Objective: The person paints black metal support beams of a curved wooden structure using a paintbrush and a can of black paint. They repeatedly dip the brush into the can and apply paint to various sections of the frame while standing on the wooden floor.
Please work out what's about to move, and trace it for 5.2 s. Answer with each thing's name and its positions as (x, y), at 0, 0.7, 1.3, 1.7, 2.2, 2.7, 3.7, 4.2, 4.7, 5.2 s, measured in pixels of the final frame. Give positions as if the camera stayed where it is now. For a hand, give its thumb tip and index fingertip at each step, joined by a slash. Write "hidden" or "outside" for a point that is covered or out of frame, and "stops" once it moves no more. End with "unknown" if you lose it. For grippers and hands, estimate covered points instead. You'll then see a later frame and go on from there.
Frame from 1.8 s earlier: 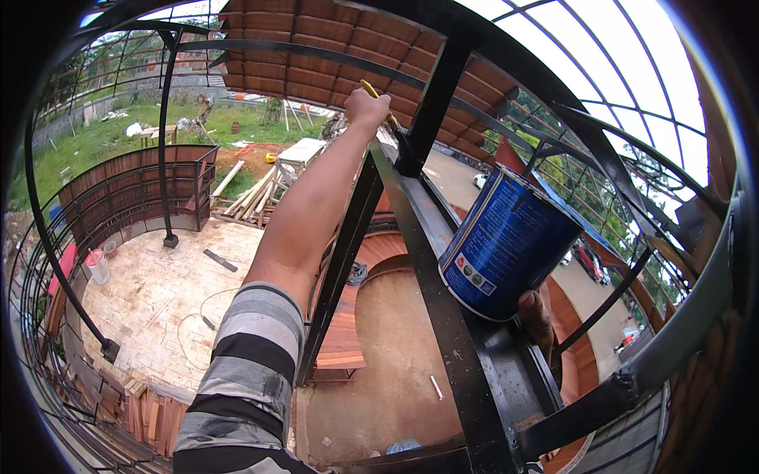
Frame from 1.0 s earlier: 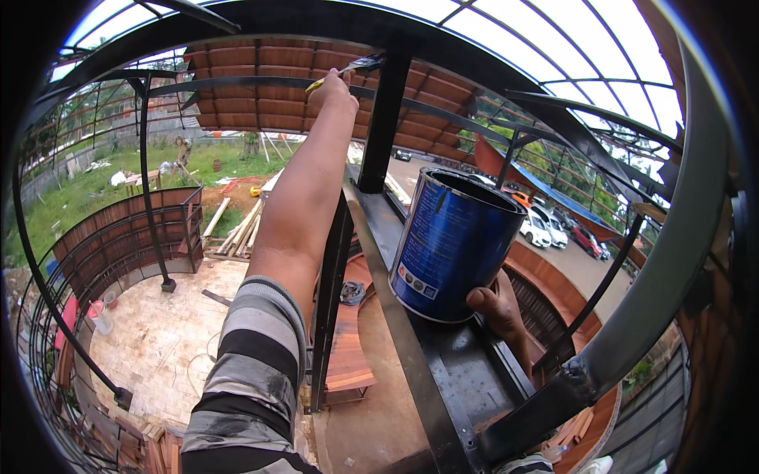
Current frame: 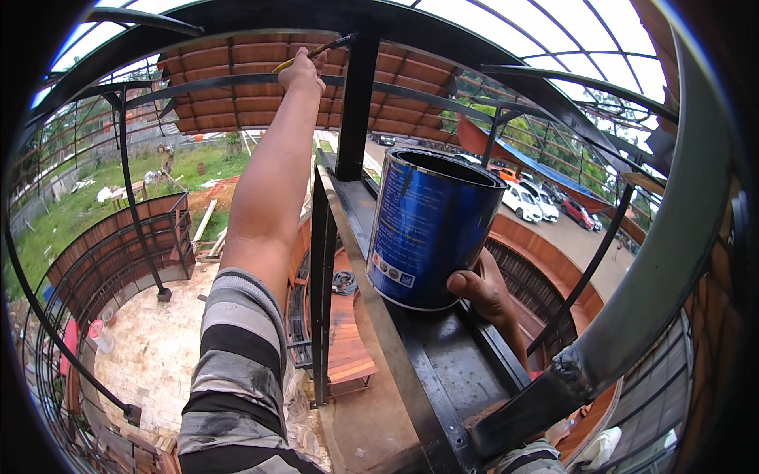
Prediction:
blue can of black paint: (431, 230) (433, 228) (433, 226) (434, 225) (453, 213) (417, 217) (415, 230) stops
yellow-handled paintbrush: (314, 53) (312, 78) (305, 109) (322, 130) (226, 185) (140, 260) (469, 461) (448, 219) (390, 59) (401, 74)
left hand: (300, 47)/(306, 56) (297, 72)/(299, 80) (292, 102)/(295, 111) (325, 127)/(314, 128) (210, 200)/(201, 195) (116, 317)/(107, 308) (481, 453)/(467, 459) outside outside (474, 463)/outside
right hand: (446, 280)/(434, 226) (449, 277)/(435, 225) (452, 274)/(437, 231) (454, 265)/(439, 225) (419, 278)/(403, 209) (414, 289)/(416, 193) (475, 463)/(463, 454) (455, 214)/(448, 212) (405, 63)/(392, 67) (413, 73)/(404, 76)

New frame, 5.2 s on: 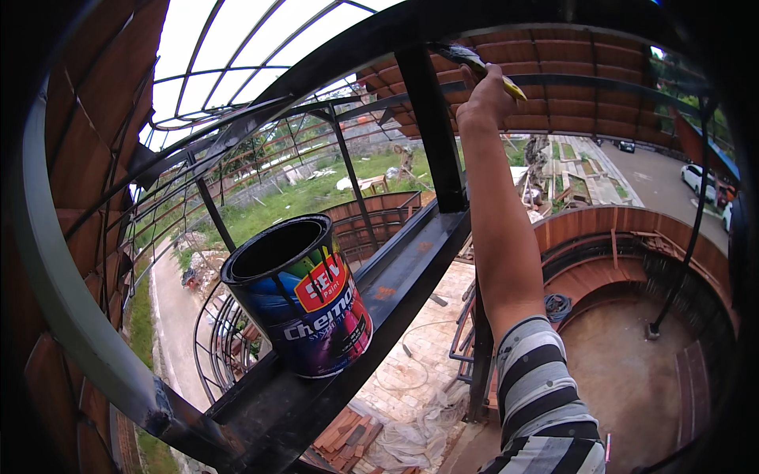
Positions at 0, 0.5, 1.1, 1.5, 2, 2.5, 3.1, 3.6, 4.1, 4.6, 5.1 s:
blue can of black paint: (300, 296) (300, 296) (300, 296) (300, 296) (300, 296) (300, 296) (300, 296) (300, 296) (291, 278) (460, 392) outside
yellow-handled paintbrush: (479, 70) (459, 64) (477, 63) (474, 96) (499, 182) (483, 148) (523, 290) (542, 429) (552, 455) (613, 431) (596, 469)
left hand: outside/(201, 470) outside/(201, 468) outside/(202, 467) outside/(201, 471) outside/(201, 463) outside/(204, 468) outside/(206, 468) (357, 414)/(180, 399) (341, 289)/(208, 260) (508, 434)/(416, 372) outside
right hand: (492, 63)/(488, 71) (472, 58)/(473, 65) (493, 60)/(488, 67) (480, 81)/(479, 89) (509, 167)/(504, 172) (485, 135)/(484, 140) (514, 283)/(517, 283) (537, 425)/(544, 423) (547, 457)/(553, 453) (621, 421)/(623, 419) (650, 464)/(642, 437)

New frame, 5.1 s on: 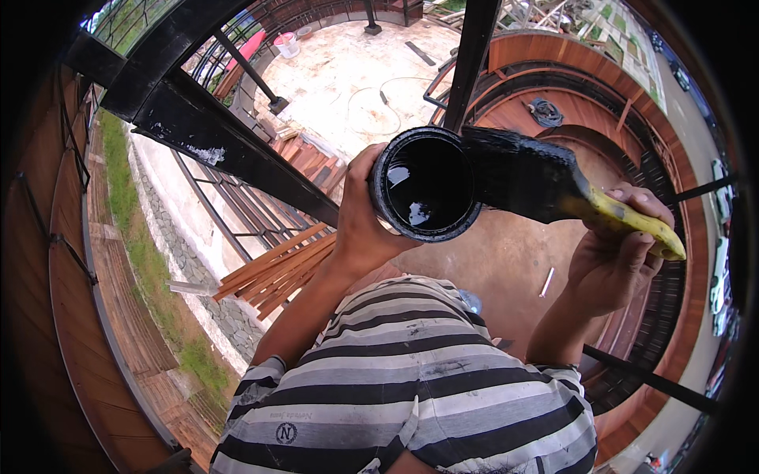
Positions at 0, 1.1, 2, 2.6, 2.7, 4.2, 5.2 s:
blue can of black paint: (425, 185) (326, 235) (328, 229) (302, 216) (296, 217) (258, 231) (258, 224)
yellow-handled paintbrush: (575, 196) (275, 240) (290, 252) (321, 165) (318, 167) hidden hidden
left hand: (430, 232)/(381, 149) (339, 269)/(272, 215) (343, 265)/(285, 211) (322, 262)/(255, 208) (318, 262)/(248, 209) (280, 272)/(228, 227) (284, 255)/(232, 222)
right hand: (648, 246)/(639, 192) (280, 256)/(273, 227) (302, 263)/(287, 244) (330, 127)/(345, 136) (330, 125)/(345, 136) unknown

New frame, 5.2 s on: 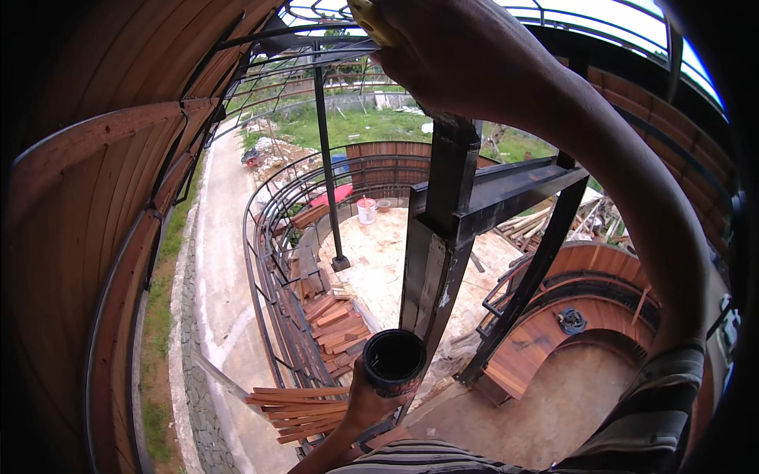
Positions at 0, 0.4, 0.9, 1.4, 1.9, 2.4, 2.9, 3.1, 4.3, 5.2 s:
blue can of black paint: (394, 363) (394, 365) (385, 367) (384, 362) (383, 357) (401, 352) (393, 364) (400, 367) (422, 386) (440, 356)
yellow-handled paintbrush: (370, 21) (369, 22) (335, 50) outside outside hidden outside hidden (543, 61) (532, 86)
left hand: (412, 394)/(378, 351) (412, 395)/(378, 352) (416, 395)/(379, 350) (386, 370)/(382, 344) (411, 380)/(379, 341) (417, 378)/(379, 338) (420, 386)/(376, 346) (425, 389)/(378, 352) (457, 402)/(415, 369) (461, 384)/(415, 348)
right hand: (405, 55)/(420, 56) (399, 36)/(411, 31) (379, 28)/(359, 11) outside outside unknown

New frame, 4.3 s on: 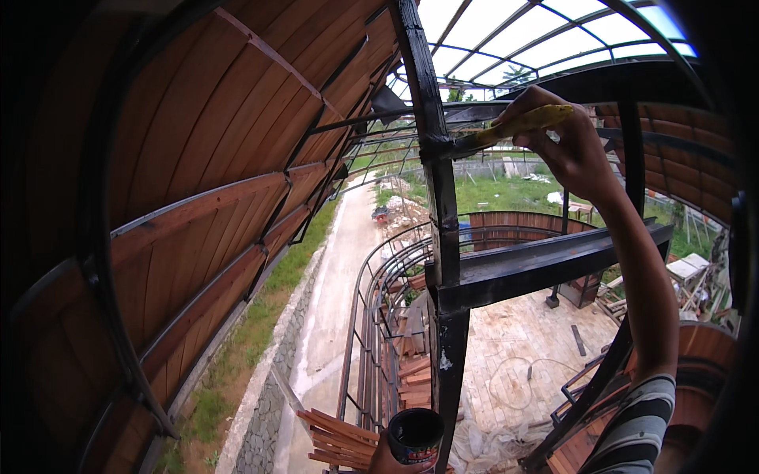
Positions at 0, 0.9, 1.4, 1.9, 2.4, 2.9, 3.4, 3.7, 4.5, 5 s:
blue can of black paint: (415, 436) (449, 419) (438, 417) (439, 421) (442, 429) (437, 433) (443, 434) stops
yellow-handled paintbrush: (492, 134) (496, 162) (488, 231) (496, 246) (493, 233) (454, 223) hidden hidden (295, 177) (310, 189)
left hand: (439, 462)/(417, 420) (457, 450)/(429, 404) (451, 448)/(422, 403) (453, 451)/(425, 407) (453, 459)/(423, 414) (447, 462)/(421, 419) (454, 463)/(426, 420) (455, 463)/(426, 421) stops
right hand: (507, 132)/(501, 120) (525, 161)/(523, 139) (507, 225)/(500, 207) (505, 267)/(496, 241) (502, 238)/(505, 223) (458, 225)/(455, 208) (358, 196)/(363, 189) (353, 163)/(357, 159) (333, 187)/(341, 183) (354, 195)/(358, 190)

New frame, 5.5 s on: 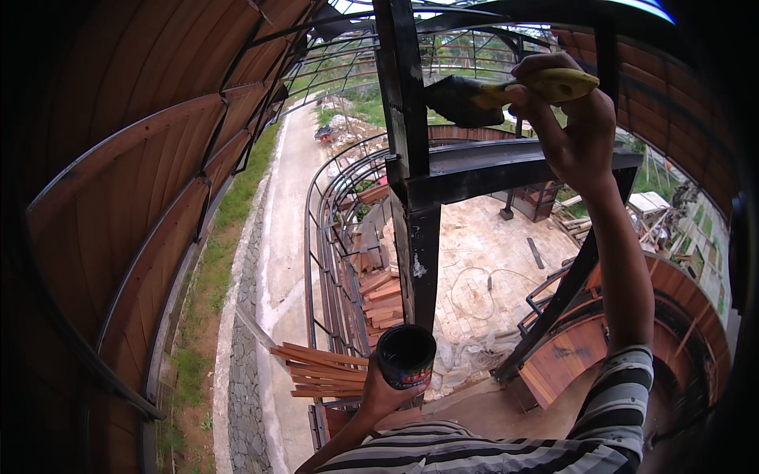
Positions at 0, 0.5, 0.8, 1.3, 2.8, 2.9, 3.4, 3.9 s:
blue can of black paint: (406, 357) (393, 362) (385, 365) (391, 361) (407, 357) (408, 353) (377, 349) (355, 345)
yellow-handled paintbrush: (504, 95) (498, 111) (494, 120) (465, 22) (463, 176) (400, 123) (407, 133) (414, 143)
right hand: (513, 93)/(512, 70) outside (508, 127)/(507, 105) (485, 11)/outside (456, 195)/(462, 161) (381, 144)/(378, 115) outside (425, 139)/(420, 91)

